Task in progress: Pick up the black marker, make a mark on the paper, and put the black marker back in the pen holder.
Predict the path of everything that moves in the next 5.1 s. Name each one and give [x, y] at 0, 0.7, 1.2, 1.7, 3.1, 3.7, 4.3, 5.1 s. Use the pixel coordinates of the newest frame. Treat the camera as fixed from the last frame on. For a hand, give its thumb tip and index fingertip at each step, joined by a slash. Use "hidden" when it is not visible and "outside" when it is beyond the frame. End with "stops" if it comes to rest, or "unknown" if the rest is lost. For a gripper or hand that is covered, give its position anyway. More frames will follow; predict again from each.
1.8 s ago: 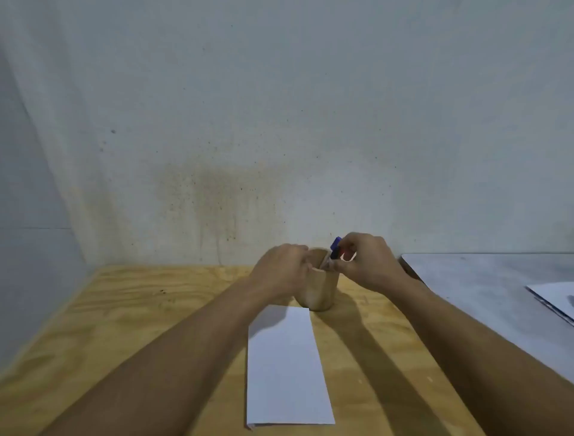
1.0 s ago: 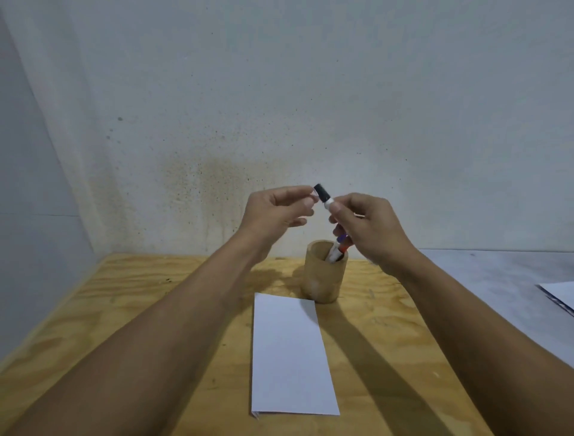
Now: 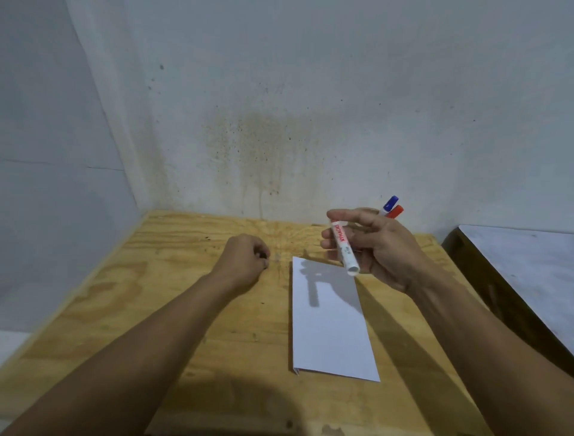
black marker: [344, 246] [335, 235] [325, 241] [326, 242] [340, 231] [369, 221] [427, 172] [401, 206]
black marker cap: [298, 223] [265, 257] [265, 257] [265, 257] hidden [317, 227] [388, 208] [395, 213]
left hand: [265, 261]/[270, 260] [299, 293]/[292, 278] [300, 291]/[292, 271] [300, 291]/[291, 271] [268, 256]/[273, 249] [311, 230]/[315, 225] [371, 221]/[359, 217] [346, 238]/[360, 219]
right hand: [344, 238]/[327, 221] [304, 252]/[309, 249] [300, 260]/[302, 256] [299, 259]/[302, 256] [315, 233]/[315, 229] [342, 219]/[345, 222] [407, 177]/[394, 188] [388, 216]/[398, 216]

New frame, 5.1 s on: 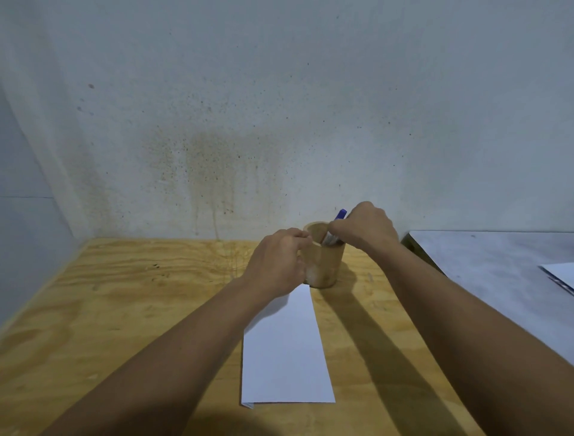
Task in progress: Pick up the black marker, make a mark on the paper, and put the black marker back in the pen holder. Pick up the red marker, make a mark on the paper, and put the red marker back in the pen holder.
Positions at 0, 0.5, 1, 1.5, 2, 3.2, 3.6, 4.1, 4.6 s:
black marker: [346, 220] [336, 238] stops
red marker: hidden [342, 186] [334, 244] [318, 267] [318, 246] [282, 263] [280, 265] [287, 260] [295, 241]
red marker cap: hidden [376, 154] [290, 218] [225, 265] [218, 280] [218, 280] [218, 280] [226, 269] [234, 258]
left hand: [299, 256]/[311, 235] [309, 255]/[314, 230] [283, 224]/[290, 210] [223, 261]/[227, 267] [229, 283]/[216, 253] [258, 316]/[247, 297] [260, 315]/[248, 294] [250, 305]/[242, 289] [231, 262]/[233, 254]
right hand: [338, 230]/[348, 229] [367, 156]/[364, 153] [302, 227]/[307, 228] [295, 246]/[300, 248] [291, 249]/[280, 234] [258, 279]/[263, 277] [256, 280]/[261, 279] [260, 274]/[266, 271] [276, 241]/[280, 240]

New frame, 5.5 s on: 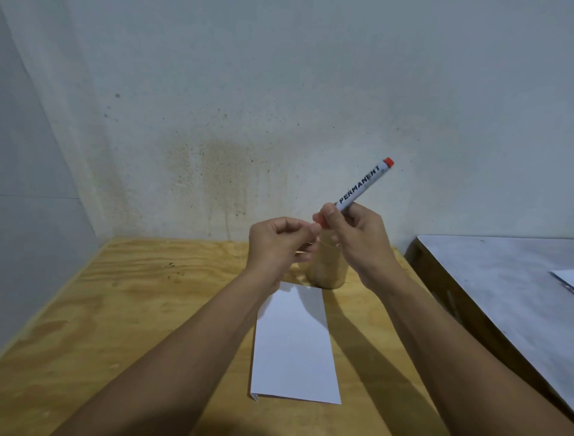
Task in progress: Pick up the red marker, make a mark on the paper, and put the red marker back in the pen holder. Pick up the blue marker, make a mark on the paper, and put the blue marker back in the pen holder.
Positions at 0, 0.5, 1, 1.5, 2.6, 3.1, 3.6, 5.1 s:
red marker: [360, 187] [351, 211] [337, 239] stops
red marker cap: [322, 220] [374, 189] [345, 226] stops
blue marker: [344, 236] [344, 236] [356, 211] [371, 178] [377, 212] [337, 216] [328, 229] [302, 258]
blue marker cap: [356, 224] [356, 224] [367, 184] [381, 132] [353, 198] [290, 233] hidden [234, 279]
folded white paper: [293, 342] [293, 342] [293, 342] [293, 342] [293, 342] [293, 342] [293, 342] [276, 343]
left hand: [320, 226]/[315, 231] [313, 260]/[320, 248] [312, 259]/[322, 246] [314, 262]/[326, 242] [324, 228]/[312, 208] [289, 235]/[294, 233] [222, 280]/[222, 282] [260, 295]/[256, 284]
right hand: [326, 204]/[319, 217] [363, 196]/[359, 190] [339, 233]/[353, 228] [376, 137]/[372, 129] [368, 231]/[351, 202] [314, 216]/[303, 228] [312, 226]/[305, 243] [288, 255]/[283, 265]

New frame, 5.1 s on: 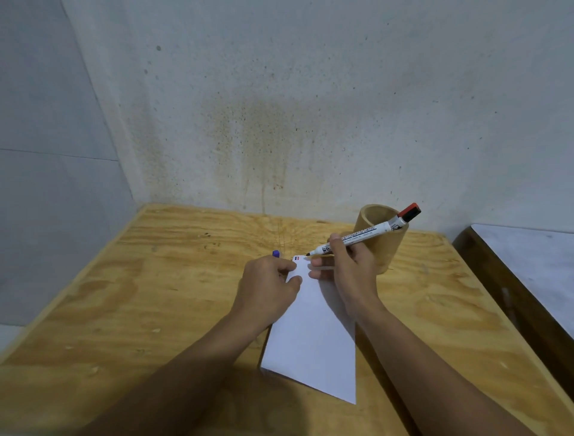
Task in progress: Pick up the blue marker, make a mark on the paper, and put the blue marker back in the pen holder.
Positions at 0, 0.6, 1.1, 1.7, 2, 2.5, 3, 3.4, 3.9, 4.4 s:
blue marker: [350, 239] [358, 240] [372, 237] [376, 236] [360, 247] [349, 240] [346, 243] [342, 245] stops
folded white paper: [316, 325] [314, 333] [313, 328] [321, 329] [311, 343] [322, 338] [333, 334] stops
left hand: [300, 274]/[295, 261] [301, 285]/[296, 285] [310, 281]/[306, 276] [298, 270]/[295, 271] [310, 274]/[296, 265] [314, 302]/[297, 284] [315, 308]/[302, 277] [318, 316]/[304, 275] stops
right hand: [333, 234]/[326, 244] [341, 231]/[329, 243] [357, 227]/[342, 239] [361, 226]/[347, 238] [345, 237]/[332, 247] [331, 237]/[325, 249] [317, 254]/[323, 253] [316, 261]/[319, 258] [313, 261]/[315, 262] [312, 261]/[315, 263]

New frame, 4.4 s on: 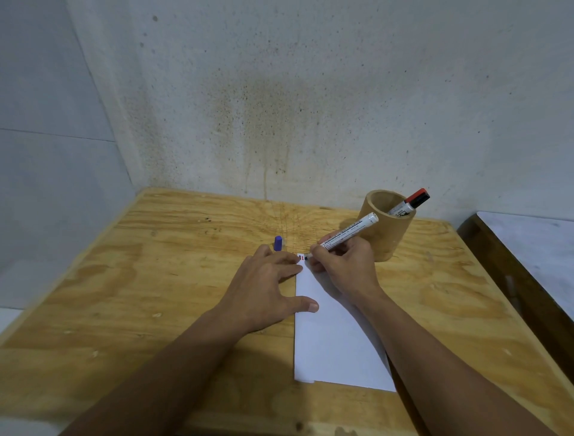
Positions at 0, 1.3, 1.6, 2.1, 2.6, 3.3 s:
blue marker: [345, 234] [373, 209] [378, 209] [407, 187] [436, 179] [396, 200]
blue marker cap: [278, 243] [303, 218] [322, 217] [358, 209] [500, 153] [408, 186]
left hand: [320, 302]/[305, 259] [295, 225]/[299, 216] [313, 222]/[318, 213] [350, 217]/[347, 210] [364, 224]/[377, 196] [348, 233]/[378, 204]
right hand: [315, 247]/[318, 249] [344, 209]/[347, 210] [345, 210]/[348, 210] [373, 196]/[368, 199] [454, 156]/[460, 159] [399, 178]/[409, 182]

